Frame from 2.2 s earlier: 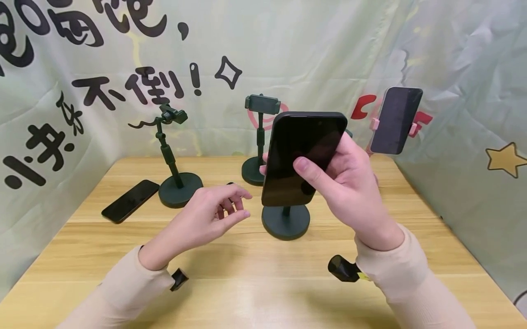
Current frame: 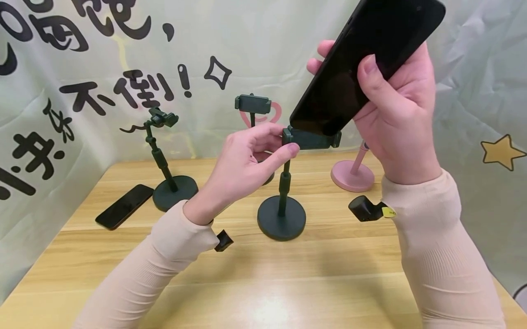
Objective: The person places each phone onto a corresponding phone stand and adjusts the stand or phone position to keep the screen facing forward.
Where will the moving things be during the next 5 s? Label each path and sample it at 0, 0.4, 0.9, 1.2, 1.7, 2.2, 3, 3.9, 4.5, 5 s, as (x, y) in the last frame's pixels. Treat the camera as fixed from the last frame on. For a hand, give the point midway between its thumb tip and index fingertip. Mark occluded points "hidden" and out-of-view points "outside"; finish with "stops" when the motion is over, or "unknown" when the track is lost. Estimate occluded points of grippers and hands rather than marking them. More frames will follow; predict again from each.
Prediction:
black smartphone: (366, 59) (349, 67) (342, 68) (341, 72) (331, 80) (329, 92) (320, 96) (316, 128) stops
right hand: (372, 43) (355, 50) (342, 50) (337, 56) (326, 65) (324, 77) (316, 51) (316, 88) (317, 92) (325, 91)

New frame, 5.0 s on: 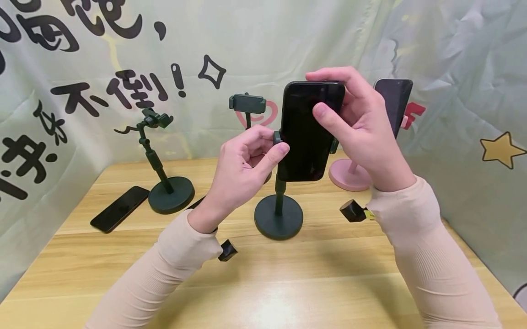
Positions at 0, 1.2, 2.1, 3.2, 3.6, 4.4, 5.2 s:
black smartphone: (310, 131) (308, 131) (310, 131) (308, 131) (309, 129) (325, 112) (328, 93)
dark green phone stand: (281, 186) (282, 185) (280, 187) (280, 190) (281, 189) (291, 167) (298, 146)
left hand: (288, 149) (286, 149) (276, 158) (276, 169) (275, 166) (266, 159) (263, 158)
right hand: (318, 90) (321, 136) (285, 178) (281, 181) (281, 179) (291, 159) (298, 139)

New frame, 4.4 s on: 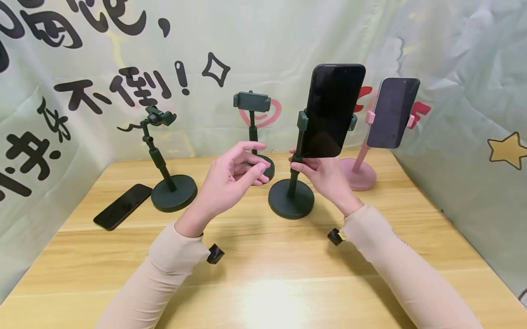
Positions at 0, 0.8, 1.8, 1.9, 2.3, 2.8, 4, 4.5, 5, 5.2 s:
black smartphone: (331, 111) (333, 91) (329, 88) stops
dark green phone stand: (296, 166) (302, 145) (299, 141) stops
left hand: (271, 159) (268, 157) (264, 160) (264, 160) (260, 162) (254, 163) (236, 159) (231, 159) (222, 159) (218, 160)
right hand: (295, 158) (302, 137) (301, 133) (302, 133) (306, 134) (304, 138) (303, 144) (305, 143) (301, 148) (298, 149)

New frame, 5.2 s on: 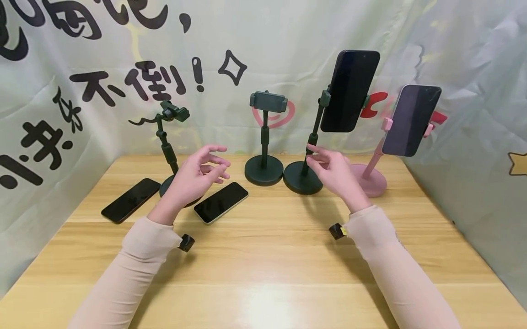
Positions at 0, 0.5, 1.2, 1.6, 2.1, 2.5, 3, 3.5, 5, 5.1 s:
dark green phone stand: (265, 136) (265, 136) (265, 136) (265, 136) (264, 137) (264, 137) (263, 141) (264, 147) (270, 178) (270, 182)
left hand: (231, 159) (220, 162) (211, 164) (213, 166) (214, 167) (215, 168) (216, 168) (218, 169) (221, 171) (221, 172)
right hand: (311, 152) (302, 154) (289, 143) (279, 130) (265, 125) (262, 127) (261, 133) (262, 140) (268, 174) (268, 177)

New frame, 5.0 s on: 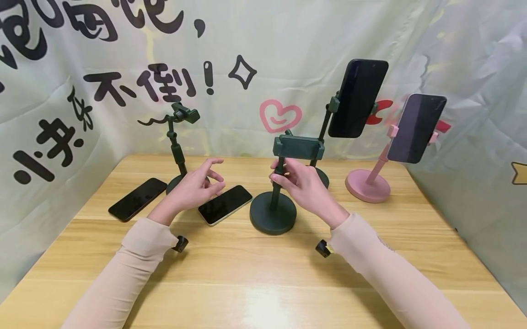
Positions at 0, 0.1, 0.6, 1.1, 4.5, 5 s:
dark green phone stand: (278, 180) (278, 184) (276, 193) (273, 195) (268, 196) (268, 196)
silver-edged smartphone: (225, 205) (225, 205) (225, 205) (225, 205) (228, 202) (236, 200)
left hand: (229, 172) (229, 173) (229, 173) (230, 174) (212, 229) (221, 223)
right hand: (276, 176) (276, 179) (273, 190) (270, 192) (295, 205) unknown

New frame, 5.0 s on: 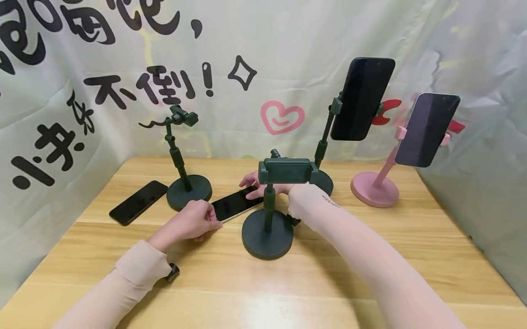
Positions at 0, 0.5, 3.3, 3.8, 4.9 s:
silver-edged smartphone: (236, 204) (248, 198) (282, 168) (286, 157) (322, 131)
left hand: (221, 228) (231, 218) (252, 178) (257, 163) (276, 176)

